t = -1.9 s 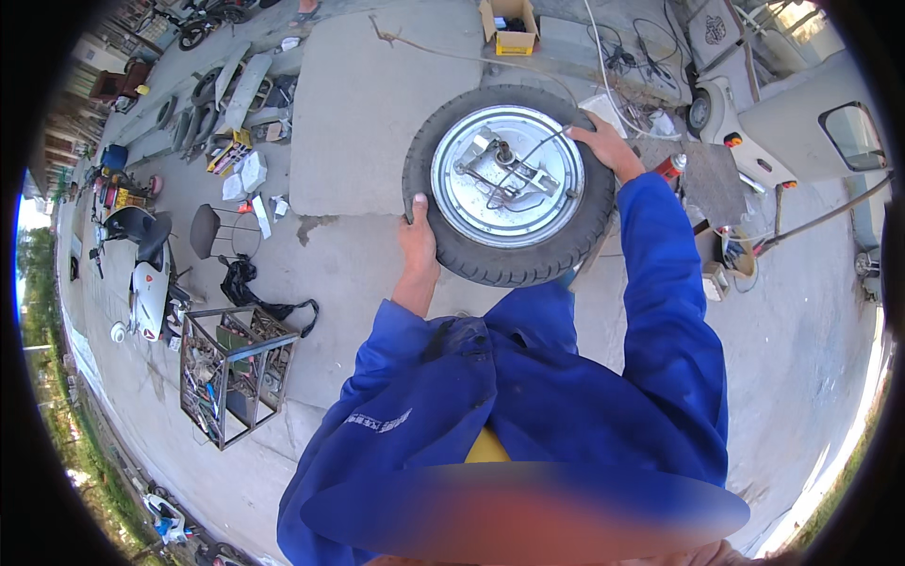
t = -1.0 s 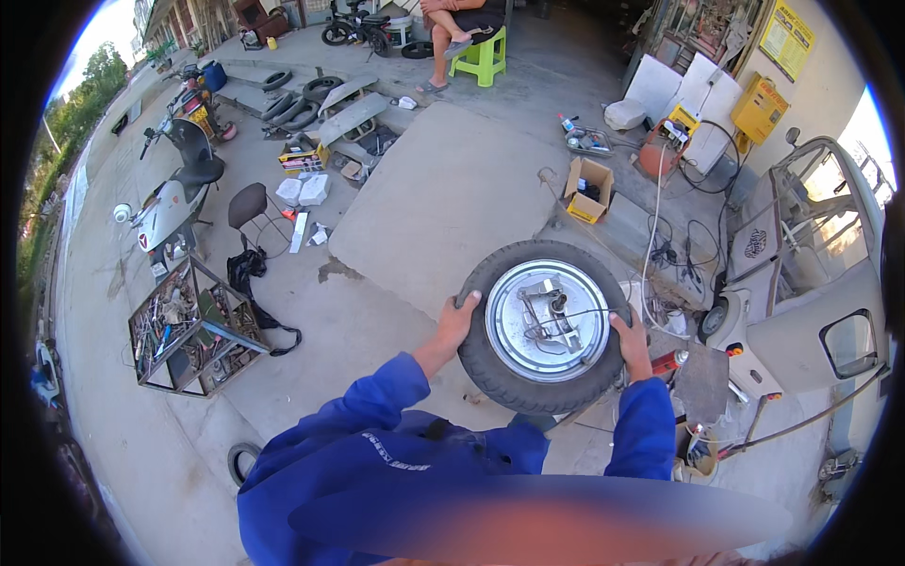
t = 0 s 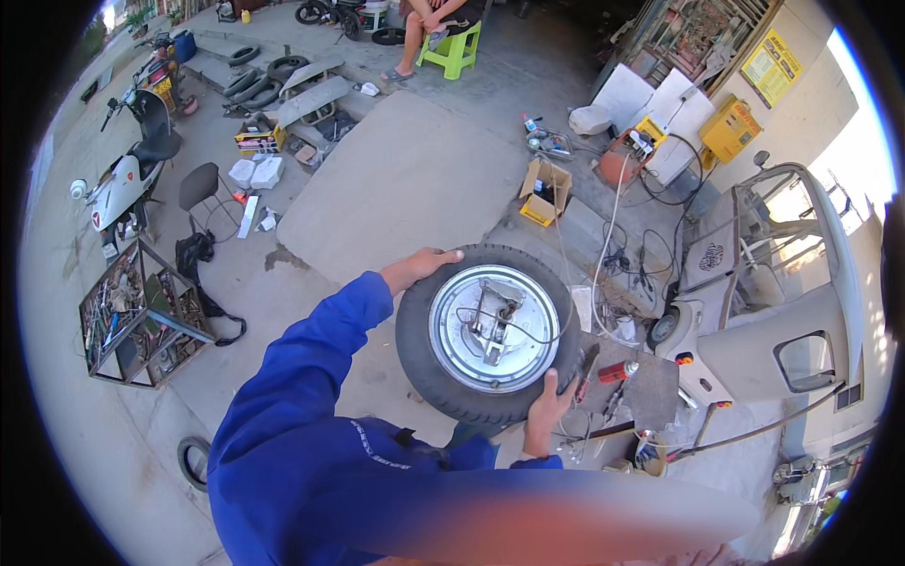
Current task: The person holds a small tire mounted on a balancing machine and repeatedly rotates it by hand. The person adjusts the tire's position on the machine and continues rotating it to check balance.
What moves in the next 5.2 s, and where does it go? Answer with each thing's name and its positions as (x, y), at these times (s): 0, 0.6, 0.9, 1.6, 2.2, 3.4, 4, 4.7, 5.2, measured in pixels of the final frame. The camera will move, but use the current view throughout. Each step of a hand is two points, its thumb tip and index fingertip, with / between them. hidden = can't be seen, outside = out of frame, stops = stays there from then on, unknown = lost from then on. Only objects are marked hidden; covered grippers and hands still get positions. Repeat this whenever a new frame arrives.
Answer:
left hand: (461, 254)/(455, 266) (427, 290)/(403, 289) (469, 258)/(455, 265) (426, 287)/(412, 292) (425, 267)/(425, 279) (412, 268)/(409, 279) (431, 249)/(430, 265) (403, 333)/(404, 342) (466, 255)/(456, 265)
right hand: (553, 371)/(573, 371) (570, 309)/(574, 306) (545, 375)/(561, 381) (564, 323)/(572, 317) (560, 355)/(572, 350) (553, 333)/(577, 327) (543, 356)/(571, 363) (548, 285)/(574, 271) (542, 368)/(576, 376)

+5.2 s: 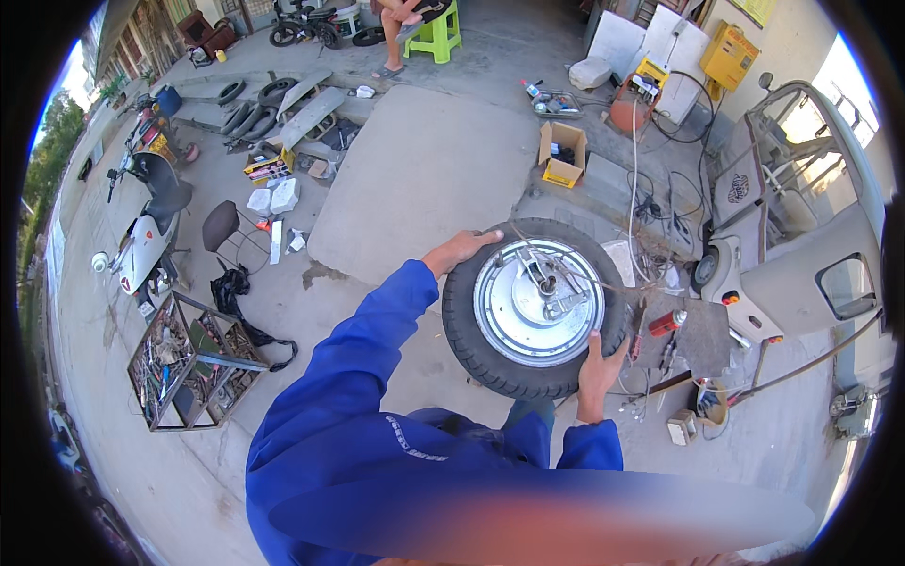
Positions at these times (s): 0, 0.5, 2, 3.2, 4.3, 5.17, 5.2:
left hand: (499, 233)/(491, 245) (463, 276)/(458, 286) (501, 235)/(493, 247) (494, 237)/(489, 245) (468, 255)/(473, 263) (489, 240)/(477, 244) (488, 241)/(477, 246)
right hand: (593, 332)/(627, 334) (601, 274)/(614, 255) (594, 334)/(626, 340) (598, 332)/(626, 333) (609, 303)/(622, 297) (588, 340)/(618, 343) (586, 339)/(617, 344)

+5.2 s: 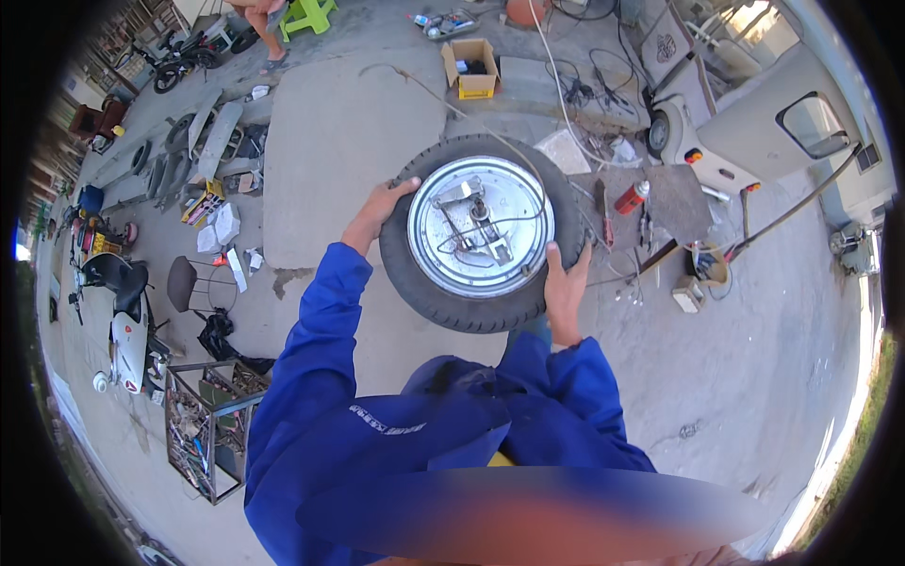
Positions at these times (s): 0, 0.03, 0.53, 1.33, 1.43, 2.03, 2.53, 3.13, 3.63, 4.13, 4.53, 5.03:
left hand: (415, 180)/(408, 187) (414, 181)/(409, 189) (397, 234)/(394, 243) (404, 255)/(399, 266) (414, 273)/(409, 285) (422, 163)/(428, 179) (392, 262)/(398, 267) (390, 186)/(403, 197) (409, 290)/(417, 293) (402, 182)/(397, 194) (399, 223)/(393, 231) (399, 183)/(400, 189)
right hand: (552, 247)/(587, 241) (549, 246)/(587, 241) (540, 178)/(560, 161) (535, 174)/(541, 151) (518, 160)/(522, 142) (549, 258)/(574, 251) (535, 169)/(540, 161) (556, 236)/(582, 231) (516, 143)/(531, 123) (549, 239)/(579, 237) (555, 196)/(571, 188) (554, 239)/(578, 234)

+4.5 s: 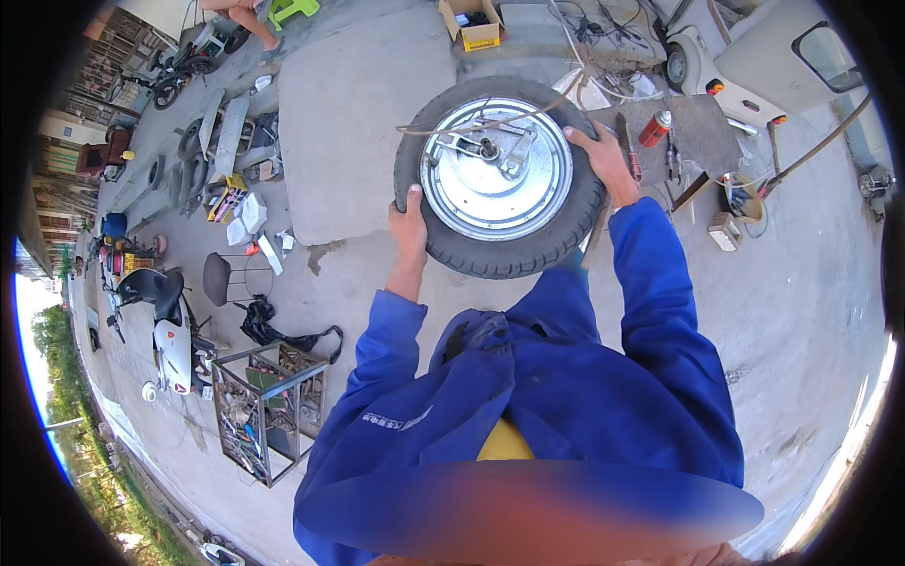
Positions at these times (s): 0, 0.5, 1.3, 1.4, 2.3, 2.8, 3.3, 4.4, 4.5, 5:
left hand: (415, 184)/(411, 194) (407, 145)/(411, 152) (429, 109)/(434, 118) (408, 136)/(417, 145) (419, 128)/(428, 143) (412, 214)/(422, 218) (414, 136)/(427, 153) (413, 134)/(427, 146) (414, 134)/(427, 145) (439, 231)/(441, 242)
right hand: (568, 131)/(584, 123) (574, 176)/(599, 168) (552, 223)/(593, 219) (572, 191)/(597, 176) (574, 194)/(603, 190) (556, 115)/(559, 105) (572, 179)/(610, 165) (582, 175)/(608, 162) (583, 169)/(609, 156) (524, 97)/(527, 77)

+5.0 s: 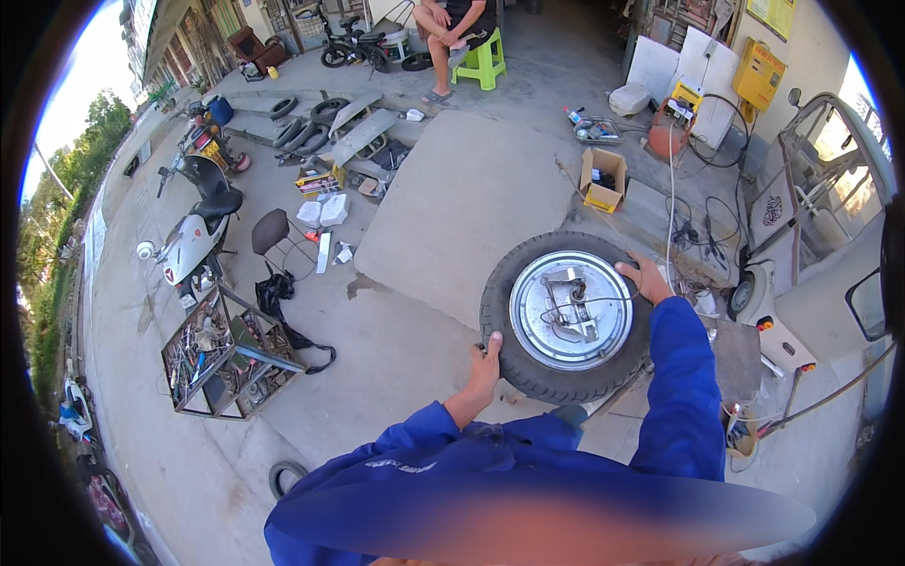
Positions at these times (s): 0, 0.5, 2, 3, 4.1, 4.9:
left hand: (494, 331)/(485, 341) (529, 248)/(517, 259) (513, 263)/(496, 272) (500, 270)/(497, 283) (497, 251)/(497, 261) (493, 271)/(488, 281)
right hand: (617, 267)/(626, 252) (627, 356)/(643, 355) (630, 347)/(643, 350) (636, 322)/(651, 320) (625, 338)/(643, 339) (631, 323)/(647, 320)

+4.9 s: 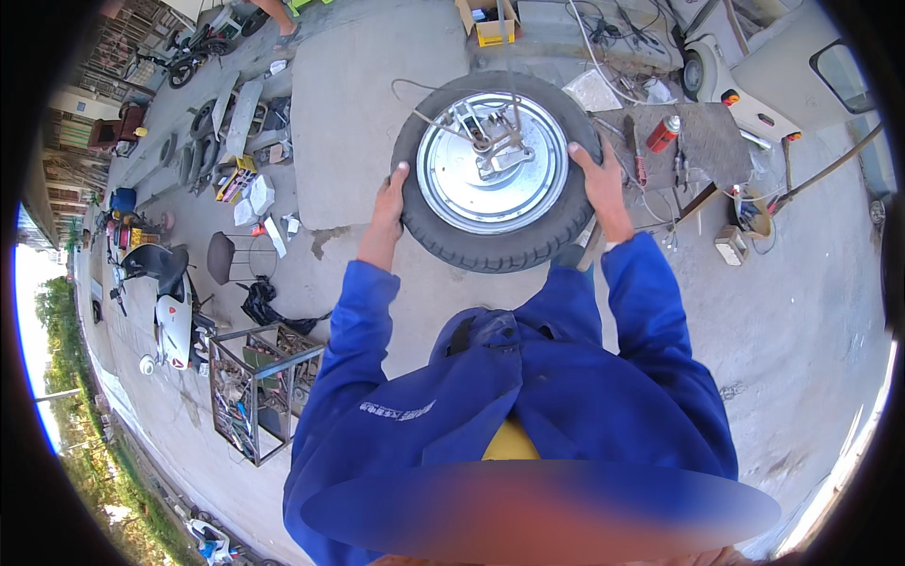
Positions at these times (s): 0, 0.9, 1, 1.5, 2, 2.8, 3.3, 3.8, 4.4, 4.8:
left hand: (403, 164)/(409, 173) (399, 158)/(414, 166) (410, 122)/(426, 137) (412, 209)/(415, 215) (409, 122)/(422, 130) (416, 202)/(414, 213) (422, 132)/(431, 141) (412, 174)/(417, 184) (409, 191)/(419, 198) (415, 186)/(409, 198)
right hand: (573, 146)/(595, 134) (575, 153)/(597, 142) (567, 193)/(604, 187) (567, 104)/(564, 97) (578, 196)/(604, 188) (582, 111)/(593, 104) (582, 174)/(609, 170) (576, 125)/(586, 116) (571, 117)/(572, 108) (572, 108)/(586, 98)

